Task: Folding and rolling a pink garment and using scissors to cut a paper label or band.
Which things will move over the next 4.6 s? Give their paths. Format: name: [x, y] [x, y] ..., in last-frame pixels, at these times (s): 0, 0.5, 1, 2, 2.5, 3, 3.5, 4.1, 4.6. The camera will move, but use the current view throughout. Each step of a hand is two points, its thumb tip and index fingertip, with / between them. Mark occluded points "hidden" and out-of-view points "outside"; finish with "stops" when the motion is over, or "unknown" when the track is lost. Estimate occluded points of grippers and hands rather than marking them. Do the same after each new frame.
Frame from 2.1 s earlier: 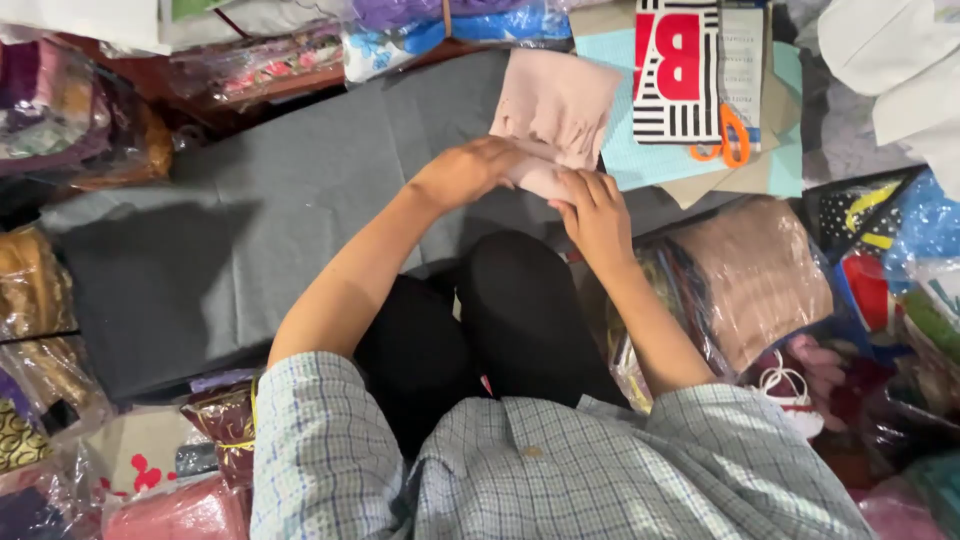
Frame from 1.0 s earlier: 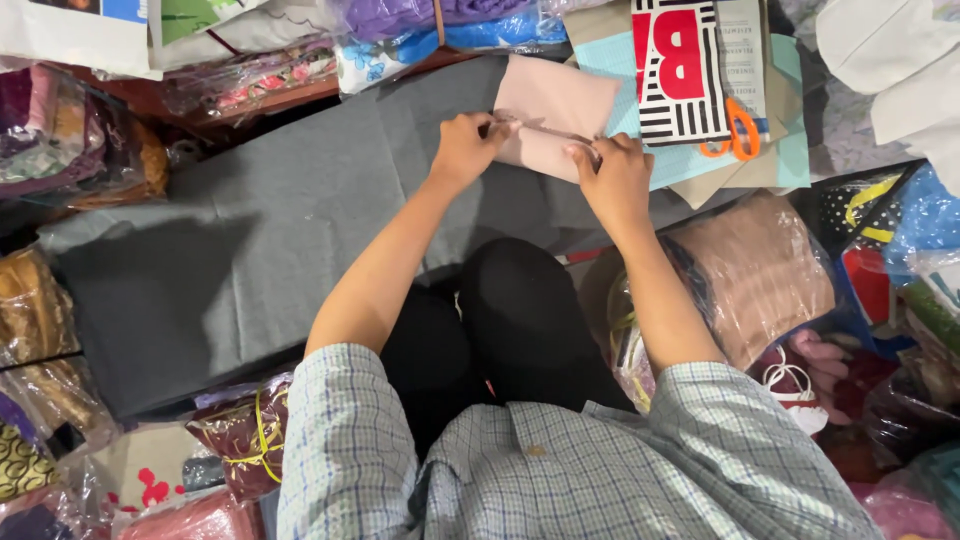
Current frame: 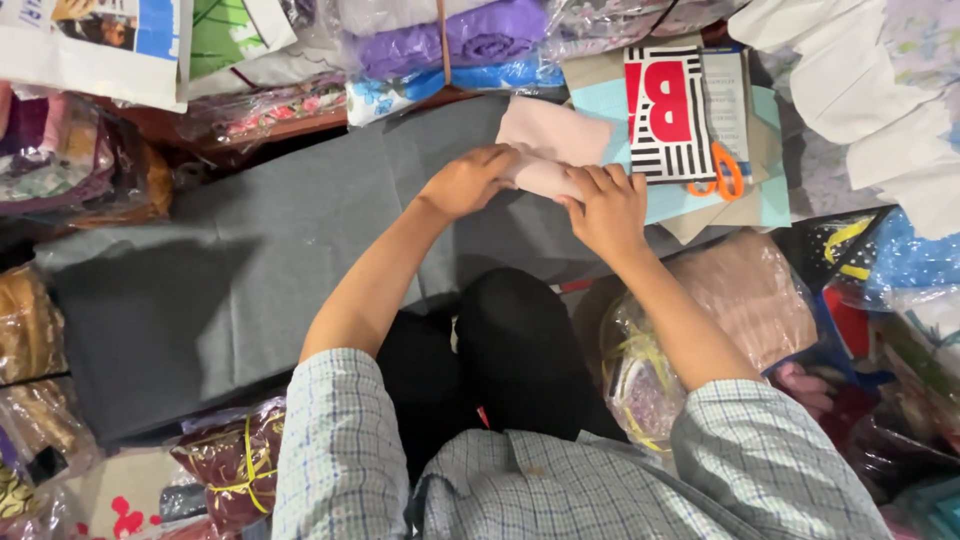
pale pink garment: [550, 147] [554, 131] [555, 119] [556, 116] [544, 127] [451, 238] [471, 263] [459, 216] [463, 193]
left hand: [512, 183]/[517, 153] [516, 122]/[509, 114] [524, 105]/[505, 109] [528, 140]/[546, 92] [512, 131]/[528, 79] [418, 250]/[440, 198] [445, 282]/[458, 234] [436, 249]/[438, 196] [444, 224]/[434, 164]
right hand: [559, 197]/[567, 170] [571, 141]/[593, 141] [555, 156]/[572, 120] [566, 138]/[572, 88] [546, 153]/[554, 88] [489, 242]/[458, 200] [498, 287]/[489, 233] [491, 239]/[471, 186] [491, 211]/[476, 157]

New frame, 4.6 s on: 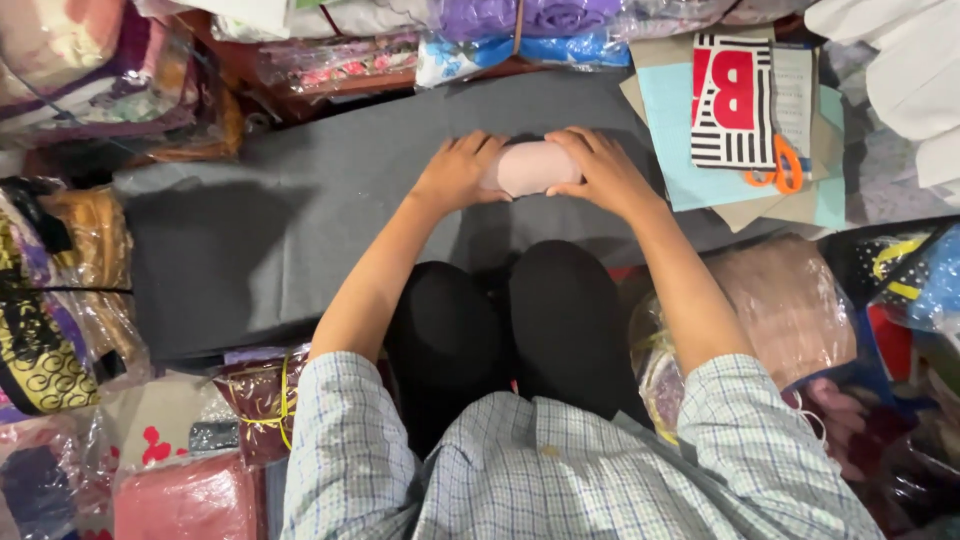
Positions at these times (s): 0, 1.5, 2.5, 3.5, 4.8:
pale pink garment: [534, 168] [544, 170] [511, 189] stops
striped paper with red letter B: [734, 100] [732, 88] [587, 81] outside outside
orange-handled scissors: [783, 160] hidden [765, 132] [661, 150] [517, 189]
left hand: [504, 200]/[504, 139] [522, 187]/[556, 160] [560, 149]/[535, 98] [455, 27]/outside [390, 68]/[334, 34]
right hand: [554, 191]/[548, 135] [725, 126]/[788, 102] [771, 182]/[789, 171] [609, 176]/[622, 159] [501, 251]/[510, 221]

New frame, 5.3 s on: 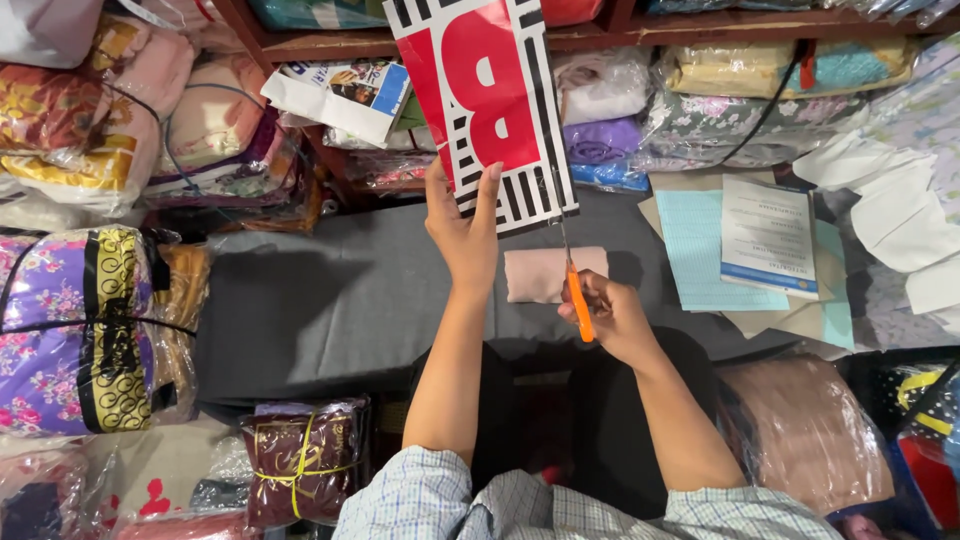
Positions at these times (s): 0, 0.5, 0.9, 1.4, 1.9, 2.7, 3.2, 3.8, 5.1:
striped paper with red letter B: [483, 105] [485, 106] [499, 115] [509, 117] [521, 122] [470, 152] [507, 158] [509, 159] [569, 190]
orange-handled scissors: [571, 267] [573, 269] [579, 261] [580, 269] [586, 265] [557, 281] [571, 281] [570, 282] [613, 308]
left hand: [498, 167]/[463, 147] [500, 170]/[466, 147] [514, 176]/[479, 152] [522, 181]/[486, 157] [530, 183]/[494, 158] [480, 174]/[455, 153] [517, 183]/[498, 172] [520, 182]/[501, 177] [572, 210]/[554, 194]
right hand: [556, 306]/[566, 302] [560, 307]/[569, 311] [561, 299]/[571, 299] [561, 299]/[572, 305] [565, 293]/[579, 300] [545, 310]/[561, 312] [551, 300]/[568, 309] [549, 297]/[566, 312] [580, 290]/[590, 293]

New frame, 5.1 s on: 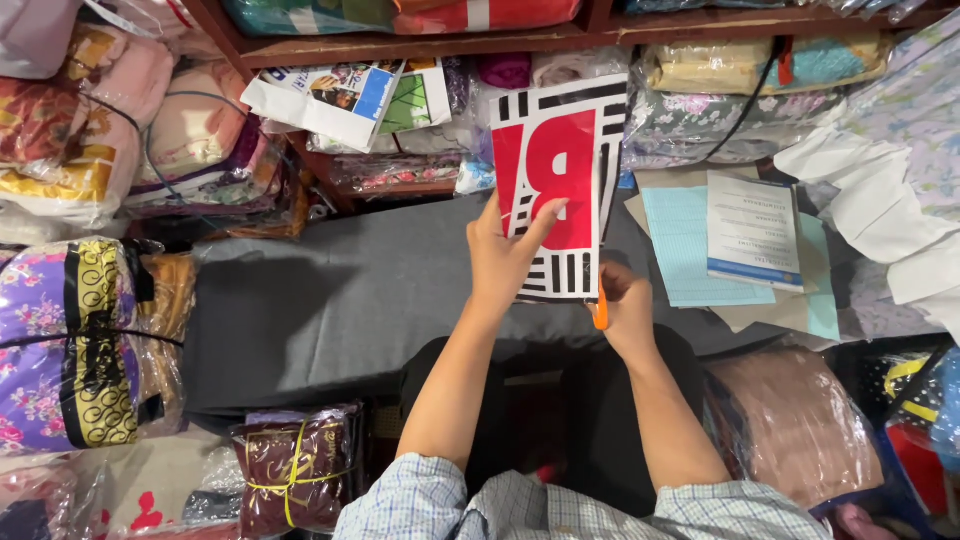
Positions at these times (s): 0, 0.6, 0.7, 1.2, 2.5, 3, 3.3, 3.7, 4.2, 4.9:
pale pink garment: [537, 276] [537, 276] [537, 276] [537, 276] [537, 276] [537, 276] [537, 276] [537, 276] [552, 256] [549, 218]
striped paper with red letter B: [557, 186] [579, 199] [581, 199] [597, 207] [637, 233] [558, 192] [612, 201] [722, 233] [724, 251] [724, 251]
orange-handled scissors: [602, 300] [608, 320] [610, 320] [626, 308] [662, 296] [745, 243] [748, 270] stops
left hand: [560, 206]/[542, 190] [584, 218]/[562, 197] [583, 218]/[563, 197] [598, 228]/[577, 208] [638, 246]/[617, 214] [549, 199]/[528, 177] [603, 218]/[591, 196] [531, 259]/[536, 223] [522, 286]/[526, 253] [541, 274]/[529, 224]
right hand: [571, 286]/[581, 288] [577, 281]/[588, 282] [574, 282]/[586, 278] [586, 274]/[596, 264] [620, 261]/[630, 263] [745, 267]/[766, 268] [661, 245]/[655, 219] [718, 242]/[763, 215] [571, 288]/[565, 249] [558, 272]/[561, 223]

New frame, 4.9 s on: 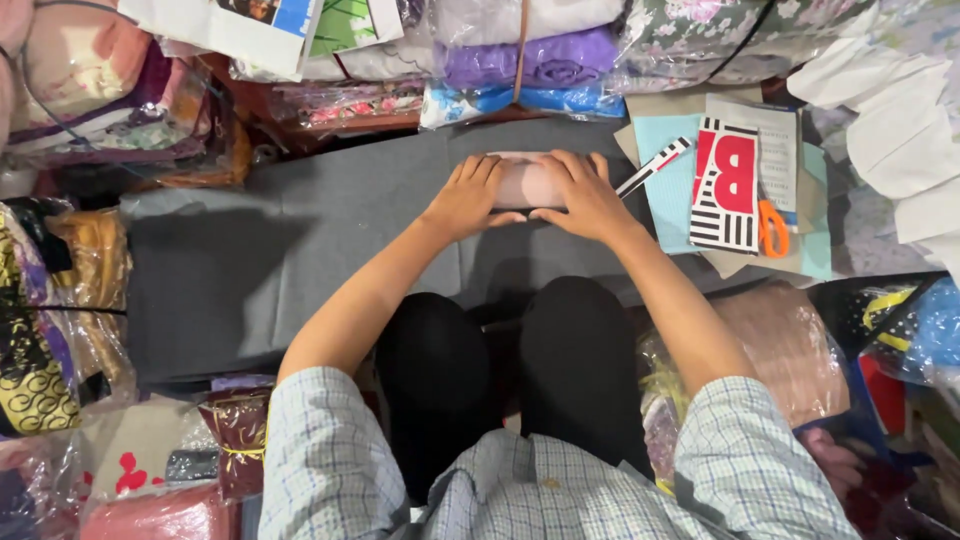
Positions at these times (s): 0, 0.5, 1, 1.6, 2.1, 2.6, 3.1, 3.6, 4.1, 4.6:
pale pink garment: [526, 181] [520, 243] [524, 252] [520, 232] [513, 219] [505, 213] [524, 185] [508, 166] [508, 143] [500, 106]
left hand: [520, 220]/[505, 163] [491, 274]/[496, 236] [489, 251]/[488, 229] [486, 228]/[481, 223] [493, 215]/[470, 203] [502, 237]/[498, 207] [493, 187]/[487, 183] [487, 173]/[477, 163] [498, 195]/[499, 142] [501, 166]/[501, 117]
right hand: [539, 217]/[541, 160] [547, 273]/[550, 239] [548, 250]/[548, 229] [553, 229]/[564, 225] [547, 221]/[540, 220] [539, 228]/[540, 207] [546, 183]/[560, 183] [537, 191]/[536, 169] [535, 164]/[530, 145] [539, 163]/[534, 117]

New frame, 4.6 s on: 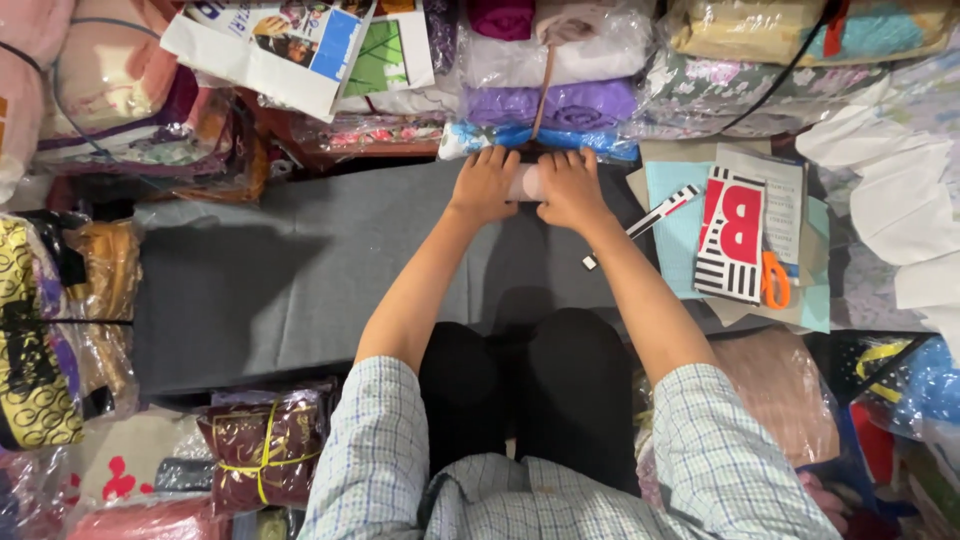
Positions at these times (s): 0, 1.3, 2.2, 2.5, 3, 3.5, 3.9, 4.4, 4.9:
pale pink garment: [525, 181] [563, 279] [569, 270] [532, 230] [523, 192] [518, 190] [520, 194] [513, 196] [486, 208]
narrow striped paper strip: [643, 225] [643, 225] [643, 225] [622, 241] [508, 219] [500, 216] [502, 217] [495, 218] [489, 223]
left hand: [510, 207]/[512, 160] [545, 309]/[556, 245] [539, 302]/[533, 253] [523, 274]/[498, 228] [500, 250]/[454, 177] [505, 243]/[480, 189] [504, 249]/[480, 197] [505, 247]/[474, 202] [506, 242]/[487, 219]
right hand: [548, 207]/[545, 162] [561, 306]/[572, 247] [586, 308]/[587, 244] [638, 238]/[639, 224] [508, 215]/[513, 226] [507, 226]/[514, 240] [512, 228]/[518, 243] [511, 235]/[515, 250] [519, 230]/[522, 244]

